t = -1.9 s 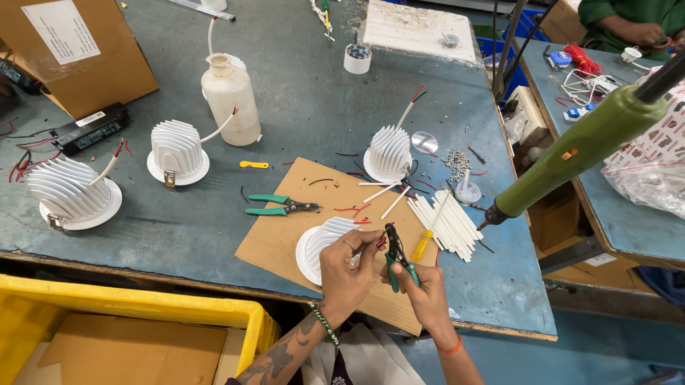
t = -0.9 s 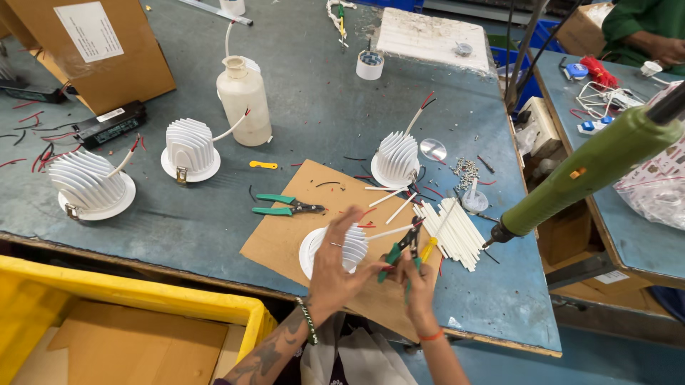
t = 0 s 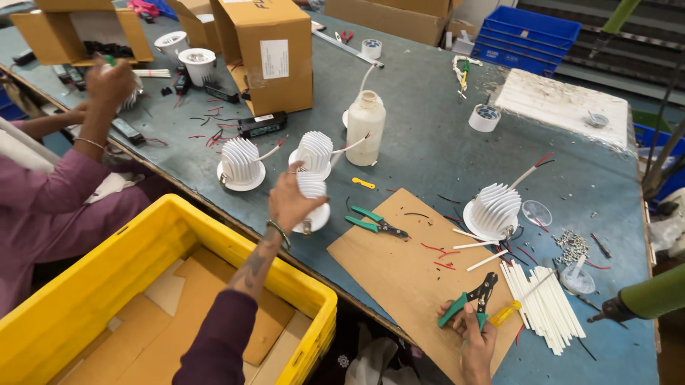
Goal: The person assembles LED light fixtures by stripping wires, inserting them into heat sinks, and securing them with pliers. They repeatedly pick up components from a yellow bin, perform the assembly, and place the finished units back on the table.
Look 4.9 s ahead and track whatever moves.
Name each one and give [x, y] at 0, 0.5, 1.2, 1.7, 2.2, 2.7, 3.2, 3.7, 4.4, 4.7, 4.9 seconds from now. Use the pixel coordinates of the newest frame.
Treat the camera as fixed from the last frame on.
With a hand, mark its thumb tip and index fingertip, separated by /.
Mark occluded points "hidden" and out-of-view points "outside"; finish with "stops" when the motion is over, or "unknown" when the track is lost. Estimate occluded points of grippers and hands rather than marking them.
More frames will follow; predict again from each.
green-handled wire stripper: [477, 297] [479, 298] [468, 307] [467, 303] [473, 303] [476, 305] [471, 303] [463, 266] [452, 272] [428, 285] [423, 284]
white finned LED fixture: [308, 203] [273, 193] [266, 193] stops
white finned LED fixture: [493, 212] [493, 212] [493, 212] [491, 207] [397, 260] [398, 269] [395, 269] [380, 259] stops
left hand: [326, 200]/[301, 163] [300, 182]/[256, 146] [510, 233]/[495, 170] [499, 220]/[496, 175] [399, 274]/[403, 223] [419, 249]/[418, 214] [397, 241]/[402, 227] [407, 270]/[410, 261] [404, 269]/[406, 261] [397, 261]/[403, 253] [396, 262]/[402, 254]
right hand: [470, 308]/[458, 327] [470, 309]/[459, 327] [456, 317]/[443, 318] [456, 311]/[444, 316] [462, 311]/[453, 331] [465, 313]/[455, 331] [455, 308]/[446, 315] [423, 275]/[424, 263] [423, 280]/[426, 271] [414, 292]/[420, 282] [410, 292]/[422, 285]

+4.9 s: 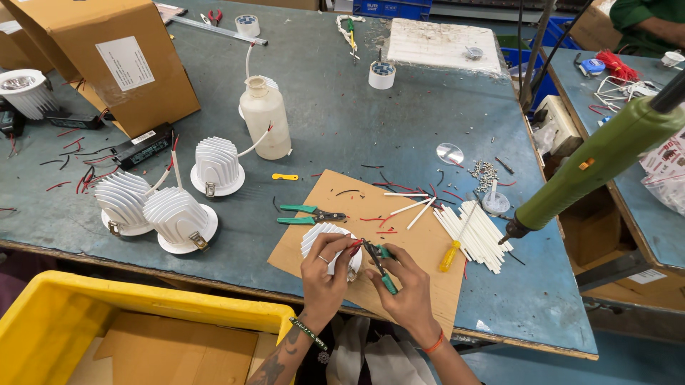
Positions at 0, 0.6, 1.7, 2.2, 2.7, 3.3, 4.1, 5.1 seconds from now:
green-handled wire stripper: [379, 260] [375, 259] [379, 259] [378, 257] [407, 253] [376, 259] [376, 262] [381, 257]
right hand: [370, 272]/[378, 261] [367, 270]/[382, 265] [369, 268]/[392, 271] [375, 268]/[383, 271] [396, 263]/[404, 259] [370, 278]/[393, 277] [367, 277]/[391, 272] [381, 266]/[384, 268]

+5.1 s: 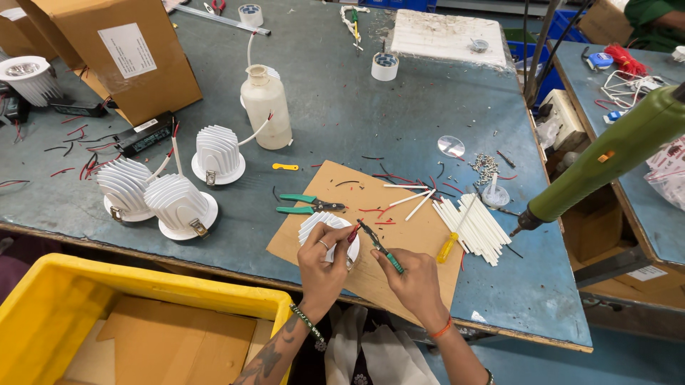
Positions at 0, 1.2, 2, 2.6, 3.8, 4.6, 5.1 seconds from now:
green-handled wire stripper: [380, 247] [430, 232] [427, 230] [412, 245] hidden hidden [386, 256]
white finned LED fixture: [326, 236] [324, 228] [244, 172] [241, 171] [228, 181] stops
flattened cardboard sheets: [174, 342] [174, 342] [174, 342] [174, 342] outside outside outside
left hand: [345, 241]/[352, 225] [337, 232]/[306, 193] [257, 165]/[215, 150] [257, 174]/[203, 145] outside outside outside
right hand: [379, 256]/[383, 258] [427, 241]/[417, 264] [425, 240]/[416, 263] [403, 254]/[401, 251] unknown

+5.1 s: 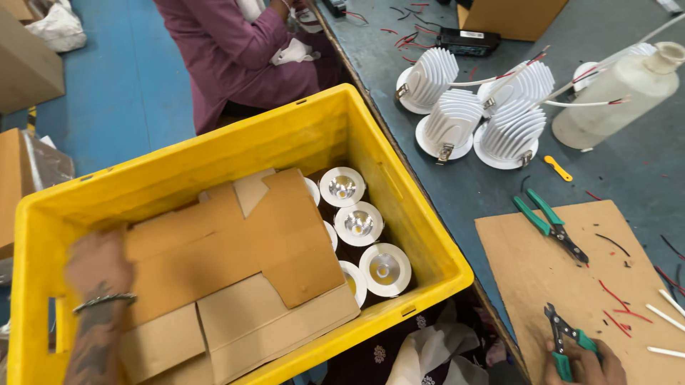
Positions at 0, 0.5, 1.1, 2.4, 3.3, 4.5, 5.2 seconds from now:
green-handled wire stripper: [563, 334] [556, 332] [555, 330] [553, 320] [550, 319] [534, 310] [534, 312]
flattened cardboard sheets: [230, 273] [251, 255] hidden outside outside stops
left hand: [137, 263]/[121, 246] [304, 243]/[332, 220] [308, 221]/[340, 194] outside [662, 189]/[683, 188] [302, 250]/[318, 210] [305, 245]/[315, 192]
right hand: [553, 342]/[570, 352] [548, 344]/[565, 347] [551, 353]/[573, 351] [548, 339]/[568, 345] [539, 335]/[561, 335] [532, 331]/[540, 331] [533, 333]/[543, 330]

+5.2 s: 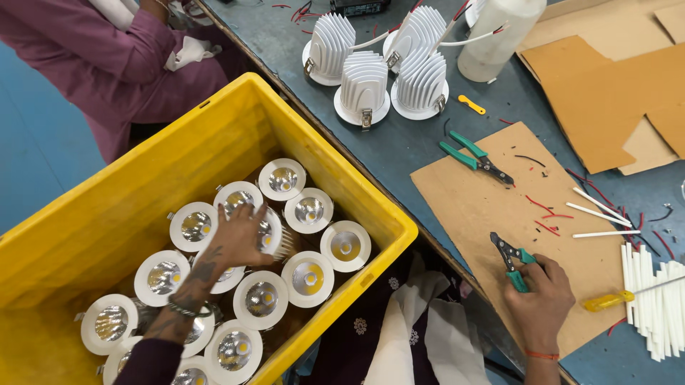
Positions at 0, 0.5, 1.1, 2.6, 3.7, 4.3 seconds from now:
green-handled wire stripper: [508, 257] [518, 253] hidden [575, 252] stops
white finned LED fixture: [268, 233] [331, 192] [566, 222] [526, 248] [544, 228] [523, 222]
white insulating sleeve tube: hidden hidden hidden [680, 338] [564, 219] [541, 214]
left hand: [269, 263]/[262, 203] [303, 223]/[295, 113] [536, 238]/[529, 170] [540, 249]/[558, 232] [548, 229]/[564, 222] [524, 235]/[536, 186]
right hand: [512, 276]/[521, 271] [504, 269]/[531, 268] [568, 257]/[610, 229] [680, 340]/[682, 338] [534, 241]/[548, 225] [528, 232]/[534, 225]

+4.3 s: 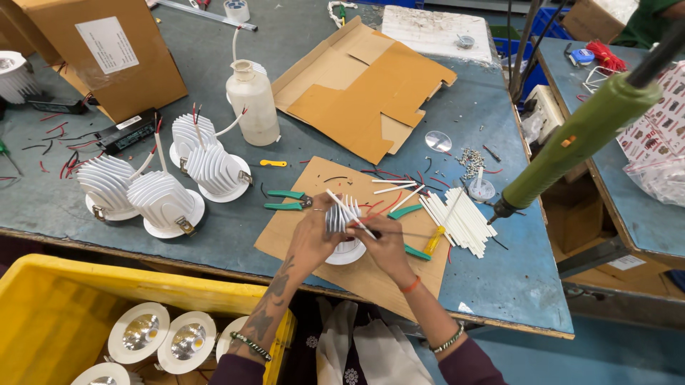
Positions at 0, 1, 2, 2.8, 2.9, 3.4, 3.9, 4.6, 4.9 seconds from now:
white finned LED fixture: [342, 228] [349, 222] [336, 225] [331, 225] [330, 225] [327, 224] [329, 223] [340, 228] [342, 226]
white insulating sleeve tube: [350, 214] [397, 201] [481, 237] [484, 227] [476, 226] [446, 229] [440, 226] [374, 215] [368, 215]
left hand: [349, 236]/[332, 198] [377, 227]/[377, 215] [379, 241]/[383, 233] [378, 242]/[384, 234] [378, 242]/[384, 235] [372, 239]/[386, 217] [379, 242]/[375, 202] [353, 253]/[343, 199] [341, 244]/[345, 202]
right hand: [351, 232]/[351, 224] [383, 224]/[387, 219] [457, 243]/[430, 244] [450, 227]/[440, 224] [440, 229]/[432, 226] [410, 231]/[408, 223] [403, 232]/[402, 227] [348, 227]/[349, 220] [343, 225]/[352, 220]

